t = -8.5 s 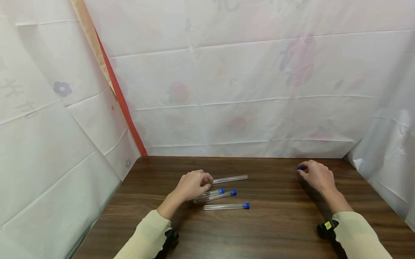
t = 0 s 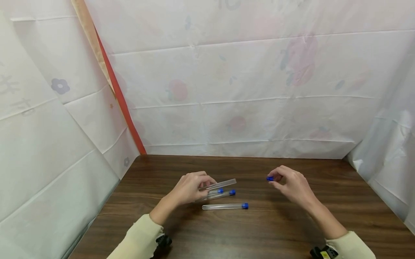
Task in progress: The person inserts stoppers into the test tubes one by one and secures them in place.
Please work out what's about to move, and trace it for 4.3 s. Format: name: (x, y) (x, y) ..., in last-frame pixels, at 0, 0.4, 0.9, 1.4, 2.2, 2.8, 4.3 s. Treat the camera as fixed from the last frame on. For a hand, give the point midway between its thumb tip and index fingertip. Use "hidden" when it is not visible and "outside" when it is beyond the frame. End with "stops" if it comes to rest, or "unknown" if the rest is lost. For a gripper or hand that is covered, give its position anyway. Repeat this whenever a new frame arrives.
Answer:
clear test tube: (218, 185) (221, 186) (224, 188) (227, 190) stops
blue stopper: (270, 178) (267, 179) (261, 182) (257, 184) (252, 187) (251, 189) (248, 187)
left hand: (205, 189) (208, 190) (212, 191) (215, 193) (217, 193) (218, 194) (225, 192)
right hand: (266, 182) (262, 183) (256, 185) (252, 187) (246, 190) (246, 191) (243, 190)

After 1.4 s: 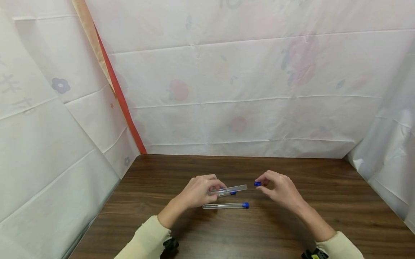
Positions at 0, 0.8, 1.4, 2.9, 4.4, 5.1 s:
blue stopper: (257, 183) (253, 186) (251, 188) stops
left hand: (216, 193) (218, 192) (219, 194) (226, 192) (225, 193) (228, 193)
right hand: (252, 187) (247, 189) stops

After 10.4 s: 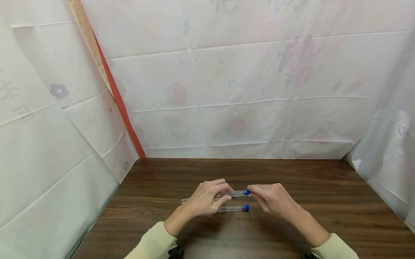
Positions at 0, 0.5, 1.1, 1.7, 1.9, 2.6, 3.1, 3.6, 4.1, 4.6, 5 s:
clear test tube: (228, 194) (227, 193) (225, 192) (227, 193) (228, 194) (227, 193) (227, 195) (226, 193) (228, 190) (228, 189) (225, 186)
blue stopper: (247, 192) (247, 191) (244, 189) (246, 191) (247, 191) (246, 191) (246, 193) (245, 190) (248, 188) (248, 186) (244, 182)
left hand: (227, 197) (226, 195) (223, 195) (225, 197) (226, 197) (225, 196) (225, 198) (219, 195) (215, 193) (216, 192) (213, 189)

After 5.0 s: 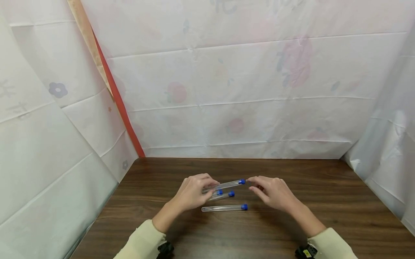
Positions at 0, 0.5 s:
blue stopper: (242, 182) (233, 178)

